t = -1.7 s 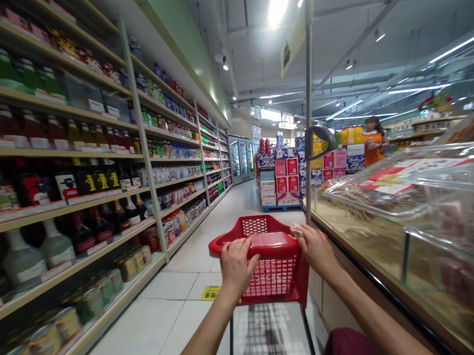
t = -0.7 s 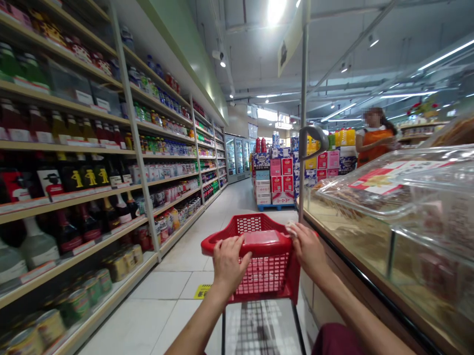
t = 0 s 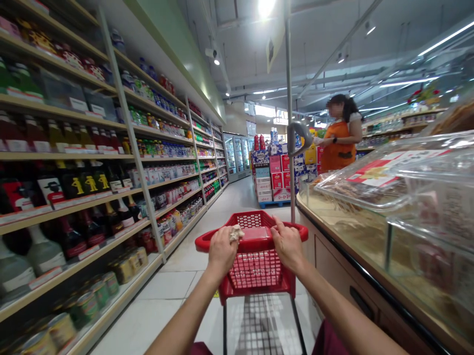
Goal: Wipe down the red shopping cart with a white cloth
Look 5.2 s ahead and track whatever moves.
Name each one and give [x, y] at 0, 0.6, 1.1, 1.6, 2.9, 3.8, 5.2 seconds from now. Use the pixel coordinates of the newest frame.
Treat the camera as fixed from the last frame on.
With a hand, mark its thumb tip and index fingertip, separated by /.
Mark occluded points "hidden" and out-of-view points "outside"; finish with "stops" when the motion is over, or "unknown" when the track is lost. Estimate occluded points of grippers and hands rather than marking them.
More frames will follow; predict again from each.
small white cloth: [236, 234] [263, 236] [270, 235] [263, 235] [250, 236] [248, 234] [246, 235]
left hand: [238, 237]/[239, 230] [261, 241]/[261, 231] [262, 240]/[265, 232] [258, 239]/[262, 233] [252, 239]/[256, 233] [251, 238]/[255, 234] [249, 237]/[254, 233]
right hand: [274, 229]/[273, 217] [271, 236]/[270, 218] [274, 236]/[275, 217] [276, 237]/[277, 217] [281, 240]/[280, 219] [281, 245]/[279, 224] [281, 249]/[279, 228]

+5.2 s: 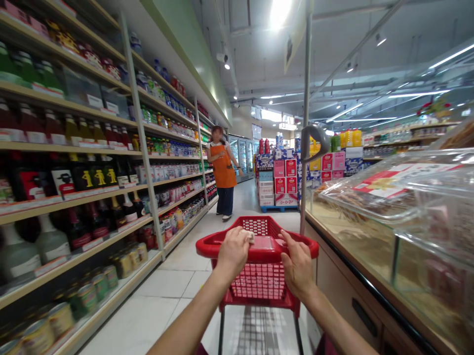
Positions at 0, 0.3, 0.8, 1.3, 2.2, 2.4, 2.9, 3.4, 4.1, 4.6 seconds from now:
small white cloth: [250, 237] [265, 242] [240, 237] [238, 235] [239, 237] [274, 244] [265, 242] [255, 240] [269, 240] [273, 242]
left hand: [252, 239]/[257, 236] [261, 244]/[265, 237] [245, 241]/[249, 236] [242, 238]/[245, 236] [242, 240]/[247, 236] [263, 247]/[268, 240] [256, 245]/[262, 239] [250, 241]/[255, 238] [260, 240]/[264, 238] [263, 244]/[267, 238]

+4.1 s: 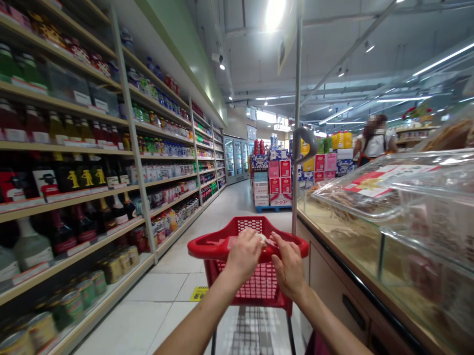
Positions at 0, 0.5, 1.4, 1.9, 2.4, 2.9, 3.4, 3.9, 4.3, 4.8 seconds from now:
small white cloth: [261, 240] [266, 242] [251, 240] [234, 236] [258, 240] [270, 242] [263, 240] [248, 239] [252, 240] [221, 238]
left hand: [253, 240]/[257, 238] [256, 244]/[260, 238] [247, 243]/[252, 238] [238, 239]/[242, 236] [252, 241]/[256, 237] [257, 243]/[260, 237] [253, 244]/[258, 237] [245, 241]/[250, 237] [247, 244]/[252, 238] [223, 240]/[227, 238]

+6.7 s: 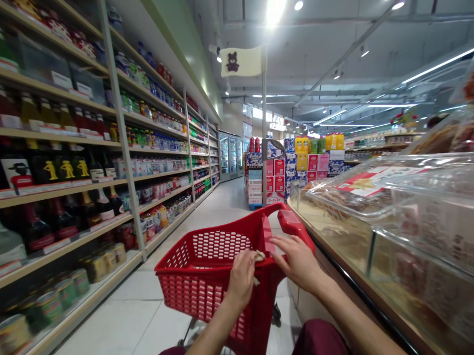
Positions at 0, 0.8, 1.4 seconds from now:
red shopping cart: [230, 271] [231, 281] [224, 274]
left hand: [253, 260]/[259, 257] [249, 275]/[248, 285] [240, 269]/[235, 280]
right hand: [278, 249]/[272, 240] [309, 243]/[300, 233] [295, 244]/[287, 234]

